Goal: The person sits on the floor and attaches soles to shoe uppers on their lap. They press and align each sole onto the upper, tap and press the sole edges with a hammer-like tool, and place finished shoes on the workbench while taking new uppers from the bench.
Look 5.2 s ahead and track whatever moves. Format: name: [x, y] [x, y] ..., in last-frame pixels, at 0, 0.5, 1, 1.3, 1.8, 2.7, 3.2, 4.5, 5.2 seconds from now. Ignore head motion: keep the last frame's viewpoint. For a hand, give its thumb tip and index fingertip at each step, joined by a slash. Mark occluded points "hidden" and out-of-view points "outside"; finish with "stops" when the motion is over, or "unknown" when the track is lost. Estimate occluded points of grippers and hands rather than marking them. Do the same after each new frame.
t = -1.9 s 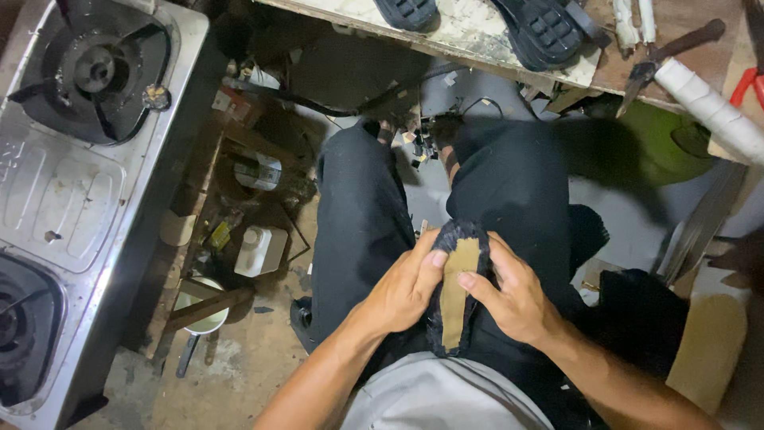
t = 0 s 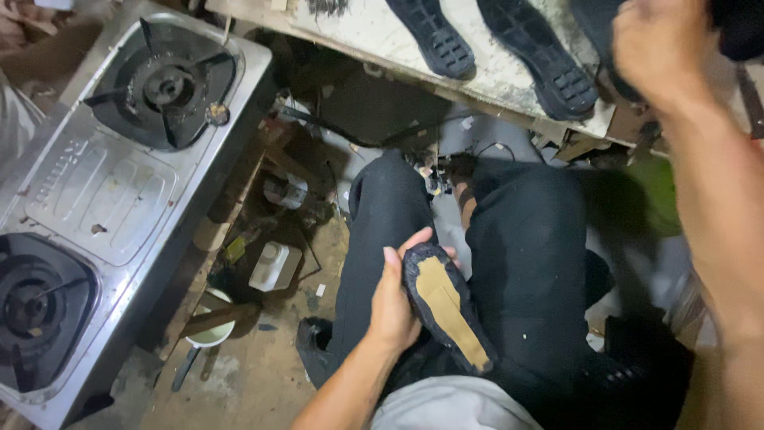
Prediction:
black shoe upper with tan insole and buckle: [446, 307] [431, 296] [431, 286] [430, 286] [423, 308] [425, 352] [437, 361] [469, 265] [464, 265]
black textured rubber sole: hidden [469, 332] [453, 325] [455, 329] [440, 342] [412, 383] [433, 392] [457, 318] [460, 305]
left hand: [390, 248]/[431, 232] [391, 258]/[429, 239] [402, 274]/[433, 246] [429, 296]/[432, 256] [414, 308]/[418, 276] [376, 363]/[363, 354] [407, 379]/[402, 353] [454, 290]/[445, 263] [461, 275]/[454, 224]

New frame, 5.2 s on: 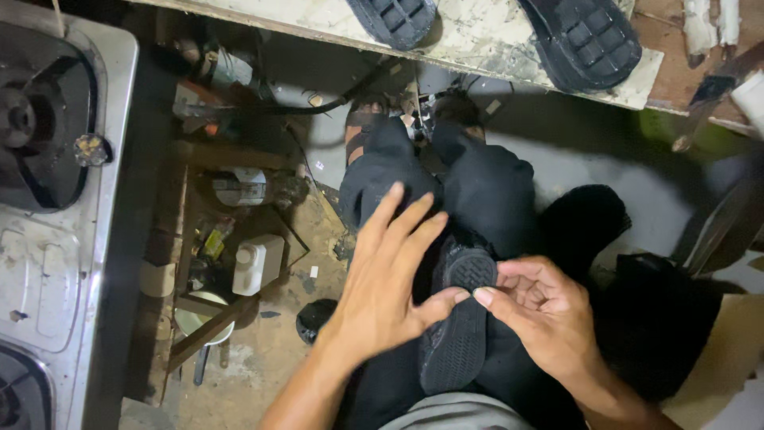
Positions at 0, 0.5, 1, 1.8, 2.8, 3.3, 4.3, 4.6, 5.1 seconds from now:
black shoe upper with tan insole and buckle: [460, 269] [464, 323] [444, 368] [427, 368] [433, 359] [453, 390] [485, 412] [485, 406] [479, 408]
black textured rubber sole: [458, 322] [461, 373] [463, 400] [423, 405] [436, 396] [450, 416] outside outside outside
left hand: [456, 297]/[439, 233] [471, 363]/[465, 312] [443, 412]/[431, 357] [403, 414]/[402, 376] [412, 397]/[401, 375] outside/[432, 366] outside/[476, 394] outside/[479, 387] outside/[472, 378]
right hand: [487, 297]/[499, 273] [485, 365]/[497, 338] [467, 399]/[477, 378] [444, 401]/[462, 385] [461, 380]/[485, 373] [473, 405]/[479, 364] [516, 429]/[497, 381] outside/[488, 379] outside/[482, 381]

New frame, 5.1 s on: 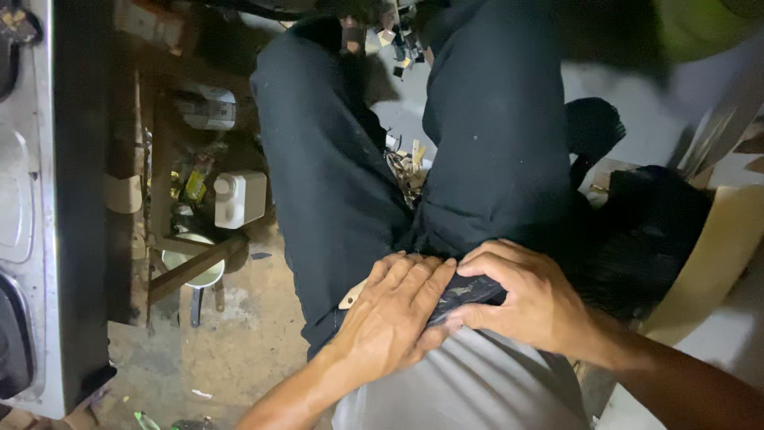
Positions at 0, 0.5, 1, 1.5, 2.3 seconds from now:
black shoe upper with tan insole and buckle: [460, 290] [433, 270] [411, 212] [414, 219] [443, 251]
black textured rubber sole: [444, 318] [437, 273] [390, 240] [391, 244] [472, 247]
left hand: [452, 326]/[450, 258] [428, 290]/[420, 209] [382, 183]/[298, 81] [352, 179]/[335, 85] [428, 147]/[428, 121]
right hand: [456, 318]/[463, 267] [498, 265]/[465, 210] [434, 260]/[445, 179] [443, 260]/[428, 205] outside

